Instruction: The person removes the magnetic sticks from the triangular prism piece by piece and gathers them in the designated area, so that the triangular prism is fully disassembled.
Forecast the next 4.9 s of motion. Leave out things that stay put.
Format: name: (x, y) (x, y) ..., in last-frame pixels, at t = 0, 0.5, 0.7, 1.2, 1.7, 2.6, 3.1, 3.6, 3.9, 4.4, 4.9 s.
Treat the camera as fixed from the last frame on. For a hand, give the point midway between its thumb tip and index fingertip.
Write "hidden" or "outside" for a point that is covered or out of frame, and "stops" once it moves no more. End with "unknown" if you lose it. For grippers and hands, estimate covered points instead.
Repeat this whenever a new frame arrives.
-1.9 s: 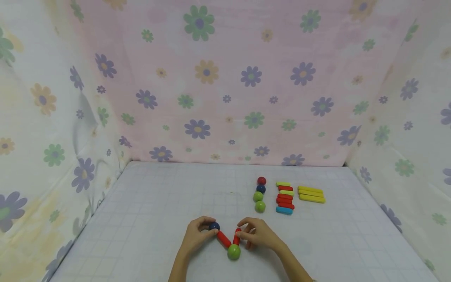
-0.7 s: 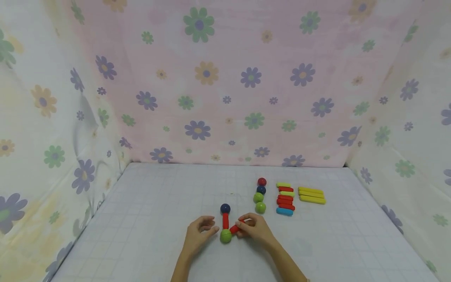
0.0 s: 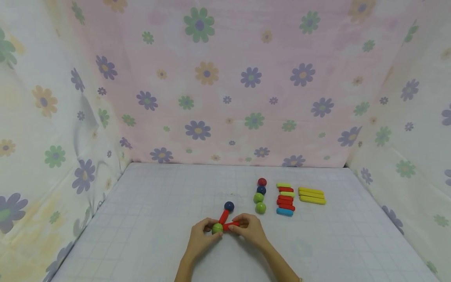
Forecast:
red magnetic stick: (232, 226) (234, 226) (238, 226) (258, 223) (279, 220) (282, 216) stops
red magnetic stick: (224, 217) (223, 217) (223, 217) (223, 217) (223, 217) (223, 218) (225, 221) (229, 228) (229, 229) stops
dark blue magnetic ball: (229, 207) (227, 206) (227, 206) (227, 206) (228, 206) (228, 206) (233, 212) (242, 225) (242, 227) (243, 227) (251, 224)
right hand: (235, 225) (237, 226) (240, 226) (262, 224) (283, 222) (292, 219) (274, 217) (247, 224) (241, 227) (240, 229) (250, 225)

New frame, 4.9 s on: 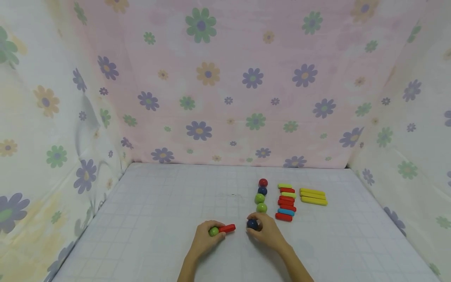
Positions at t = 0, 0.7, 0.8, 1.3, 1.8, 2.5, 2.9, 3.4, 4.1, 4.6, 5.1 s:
red magnetic stick: (227, 229) (227, 229) (227, 229) (227, 229) (228, 229) (233, 234) (237, 232) (238, 232) (238, 233) (240, 233) (262, 230)
dark blue magnetic ball: (252, 225) (259, 217) (258, 216) (258, 215) (259, 219) stops
green magnetic ball: (214, 232) (214, 231) (214, 231) (214, 231) (215, 232) (219, 235) (222, 232) (223, 232) (223, 232) (223, 233) (227, 233)
right hand: (251, 226) (261, 219) (261, 218) (262, 215) (252, 221) (236, 235) (239, 233) (240, 235) (240, 235) (243, 235) (266, 232)

